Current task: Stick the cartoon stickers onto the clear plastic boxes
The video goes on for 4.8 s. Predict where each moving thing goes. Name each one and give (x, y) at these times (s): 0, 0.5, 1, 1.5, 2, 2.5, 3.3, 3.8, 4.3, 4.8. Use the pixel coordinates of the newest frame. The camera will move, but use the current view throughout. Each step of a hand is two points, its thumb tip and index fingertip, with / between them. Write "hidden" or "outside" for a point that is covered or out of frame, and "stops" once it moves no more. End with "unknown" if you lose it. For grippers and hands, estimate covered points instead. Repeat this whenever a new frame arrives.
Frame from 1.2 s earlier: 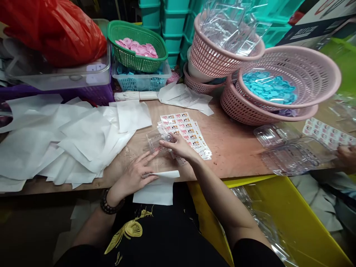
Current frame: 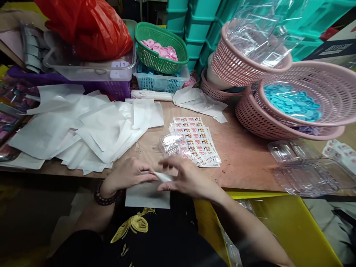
clear plastic clamshell box: (172, 144) (172, 144) (172, 144) (171, 144) (170, 144) (171, 146) (241, 171) outside hidden hidden
white sticker backing sheet: (149, 191) (163, 177) (150, 168) (120, 131) (120, 131) (120, 131) hidden hidden hidden hidden
clear plastic clamshell box: (311, 178) (311, 178) (311, 178) (311, 178) (311, 178) (311, 178) (311, 178) (311, 178) (329, 182) (327, 191)
clear plastic clamshell box: hidden hidden hidden hidden hidden hidden hidden hidden (343, 189) (340, 198)
small cartoon sticker: hidden (174, 167) (197, 159) (174, 134) (170, 137) (171, 138) hidden hidden hidden hidden
left hand: (157, 178)/(154, 179) (168, 164)/(168, 164) (148, 154)/(141, 155) (172, 156)/(156, 132) (173, 154)/(160, 132) (173, 154)/(168, 136) (181, 167)/(177, 140) (199, 178)/(200, 165) (340, 193)/(326, 196) (329, 200)/(313, 195)
right hand: (160, 169)/(162, 161) (175, 169)/(177, 165) (204, 158)/(201, 158) (178, 132)/(183, 134) (176, 134)/(177, 136) (176, 134)/(176, 136) (252, 172)/(244, 155) outside outside outside

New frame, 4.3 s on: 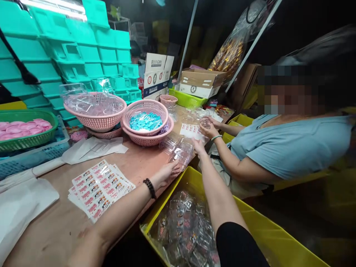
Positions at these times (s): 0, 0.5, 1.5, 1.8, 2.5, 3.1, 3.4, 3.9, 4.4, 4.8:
cartoon sticker sheet: (102, 187) (102, 187) (101, 183) (99, 196) (87, 263) outside outside outside outside outside
clear plastic clamshell box: (182, 153) (179, 161) (55, 218) (52, 222) stops
clear plastic clamshell box: (182, 155) (179, 163) (39, 229) (40, 234) hidden hidden hidden hidden hidden hidden
small cartoon sticker: hidden hidden hidden hidden hidden hidden hidden hidden outside (43, 238)
left hand: (179, 159)/(180, 164) (177, 168)/(174, 169) (61, 240)/(58, 241) outside/(69, 265) (72, 254)/(76, 250) outside/(66, 265) outside/(63, 264) outside/(62, 266) outside outside
right hand: (189, 138)/(191, 137) (190, 146)/(195, 143) (85, 168)/(97, 164) unknown

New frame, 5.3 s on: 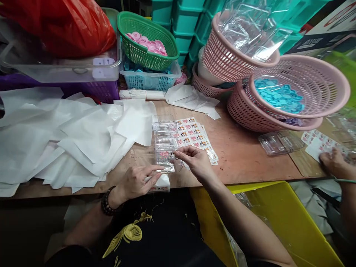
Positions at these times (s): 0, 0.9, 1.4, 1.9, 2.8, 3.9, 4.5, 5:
cartoon sticker sheet: (159, 184) (158, 180) (173, 194) (191, 202) (182, 199) (175, 201) (175, 191) (162, 183)
small cartoon sticker: hidden hidden hidden hidden hidden hidden (166, 215) (169, 128)
left hand: (158, 174)/(164, 168) (163, 177)/(165, 160) (163, 195)/(155, 192) (179, 203)/(178, 201) (179, 192)/(172, 188) (179, 189)/(173, 196) (170, 190)/(169, 191) (154, 155)/(162, 153)
right hand: (172, 152)/(177, 153) (180, 160)/(184, 154) (175, 198)/(176, 185) (185, 201)/(183, 191) (186, 193)/(181, 189) (184, 194)/(176, 195) (188, 227)/(176, 226) (175, 124)/(180, 126)

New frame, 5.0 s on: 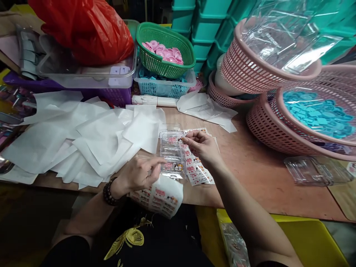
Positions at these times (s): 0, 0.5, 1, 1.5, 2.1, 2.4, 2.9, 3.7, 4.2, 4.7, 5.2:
cartoon sticker sheet: (160, 197) (157, 184) (157, 185) (153, 195) (150, 203) (154, 198) (154, 198) (168, 214) (169, 225) (170, 223) (175, 207)
clear plastic clamshell box: hidden hidden hidden hidden (179, 177) (179, 177) (175, 172) (173, 167) stops
small cartoon sticker: (172, 166) (172, 166) (172, 166) (172, 166) (173, 167) (175, 159) (175, 164) stops
small cartoon sticker: hidden hidden hidden hidden hidden hidden hidden hidden hidden (176, 229) (178, 178)
left hand: (156, 166)/(165, 164) (159, 152)/(165, 140) (163, 153)/(168, 140) (160, 171)/(158, 147) (165, 177)/(161, 147) (169, 168)/(169, 148) (167, 166)/(167, 149) (174, 226)/(167, 190) (170, 216)/(168, 210) (166, 219)/(158, 216) (163, 205)/(164, 205)
right hand: (181, 137)/(187, 138) (178, 135)/(183, 137) (176, 136)/(183, 135) (182, 136)/(181, 146) (179, 146)/(176, 154) (182, 175)/(181, 172) (184, 184)/(179, 185) (179, 217)/(175, 203) (183, 211)/(183, 211) (193, 220)/(190, 222) (182, 176)/(187, 179)

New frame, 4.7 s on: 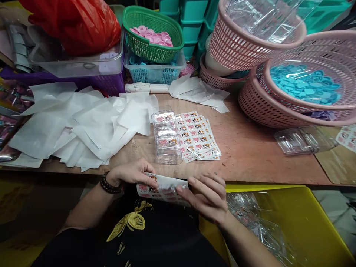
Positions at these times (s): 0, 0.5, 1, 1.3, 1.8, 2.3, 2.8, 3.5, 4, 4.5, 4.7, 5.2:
cartoon sticker sheet: (164, 189) (170, 178) (167, 177) (167, 177) (169, 176) (172, 177) (166, 184) (161, 173) (162, 157) (166, 146) (162, 147) (134, 178)
clear plastic clamshell box: (166, 131) (166, 131) (166, 131) (166, 131) (166, 131) (166, 131) (166, 134) (266, 207) hidden hidden hidden hidden
clear plastic clamshell box: (167, 148) (167, 148) (167, 148) (167, 148) (167, 148) (167, 148) (169, 151) (167, 127) (167, 126) (162, 120) (162, 121) (161, 129)
small cartoon sticker: (170, 192) (170, 152) (167, 151) (167, 152) (167, 153) (171, 156) hidden hidden hidden hidden hidden hidden
left hand: (160, 186)/(154, 186) (159, 177)/(160, 177) (158, 178)/(161, 178) (158, 178)/(160, 178) (160, 176)/(161, 177) (161, 176)/(161, 178) (155, 169)/(151, 170) (155, 167)/(151, 167) (155, 146)/(150, 147) (159, 134)/(161, 137) (153, 137)/(157, 138) (122, 166)/(121, 169)
right hand: (184, 184)/(182, 186) (173, 148)/(179, 153) (168, 146)/(175, 151) (168, 147)/(174, 151) (168, 149)/(173, 153) (176, 163)/(182, 152) (181, 148)/(178, 139) (277, 199)/(277, 202) unknown

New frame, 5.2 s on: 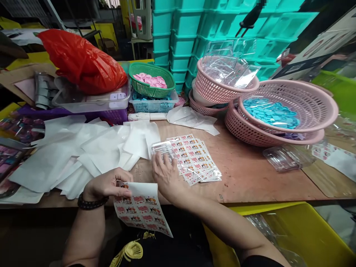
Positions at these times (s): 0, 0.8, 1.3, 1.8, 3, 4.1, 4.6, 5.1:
cartoon sticker sheet: (142, 208) (177, 199) (177, 196) (179, 190) (169, 179) (164, 182) (171, 195) (169, 202)
small cartoon sticker: hidden hidden (178, 185) (167, 203) (158, 147) (161, 147) stops
left hand: (131, 196)/(128, 199) (171, 188)/(170, 187) (173, 185)/(172, 185) (169, 191)/(168, 197) (160, 173)/(157, 176) (158, 171)/(153, 170) (168, 187)/(165, 186) (164, 196)/(162, 195)
right hand: (157, 165)/(151, 155) (179, 191)/(180, 192) (183, 185)/(179, 182) (187, 202)/(177, 206) (161, 144)/(166, 147) (175, 176)/(177, 166) (178, 182)/(183, 189) (188, 191)/(180, 192)

